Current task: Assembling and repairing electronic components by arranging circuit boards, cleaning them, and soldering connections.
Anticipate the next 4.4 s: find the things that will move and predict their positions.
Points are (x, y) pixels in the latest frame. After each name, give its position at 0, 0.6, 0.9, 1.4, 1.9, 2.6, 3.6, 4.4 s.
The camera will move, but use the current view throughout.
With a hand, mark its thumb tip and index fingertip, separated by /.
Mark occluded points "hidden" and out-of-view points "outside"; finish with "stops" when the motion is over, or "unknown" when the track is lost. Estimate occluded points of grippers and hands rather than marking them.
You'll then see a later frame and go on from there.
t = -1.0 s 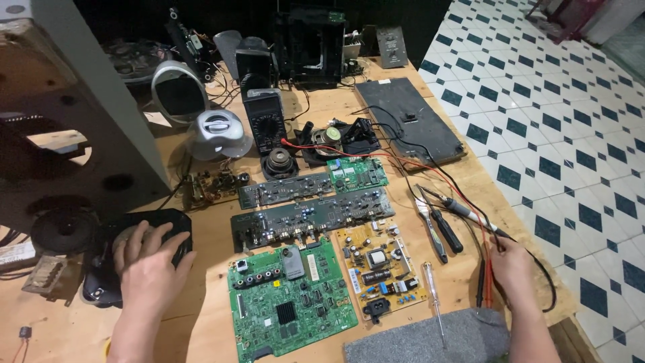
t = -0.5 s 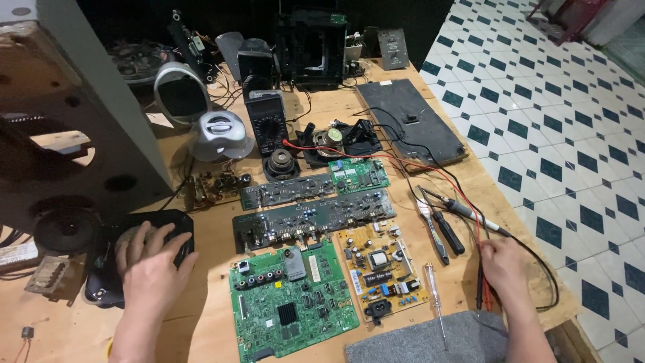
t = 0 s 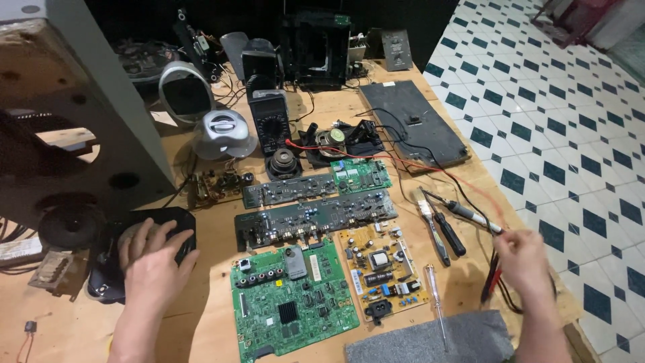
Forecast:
red and black multimeter test probes: (492, 276) (357, 252) (269, 241) (191, 229) (187, 227) (183, 227) stops
left hand: (194, 252)/(187, 234) (365, 268)/(377, 241) (277, 249)/(287, 235) (205, 228)/(210, 217) (203, 227)/(207, 217) (198, 226)/(203, 214) (196, 226)/(200, 214) (193, 224)/(198, 213)
right hand: (496, 240)/(488, 253) (347, 260)/(346, 211) (464, 193)/(462, 181) (486, 234)/(486, 220) (479, 241)/(481, 227) (464, 307)/(470, 310) (465, 223)/(469, 223) (460, 221)/(459, 205)

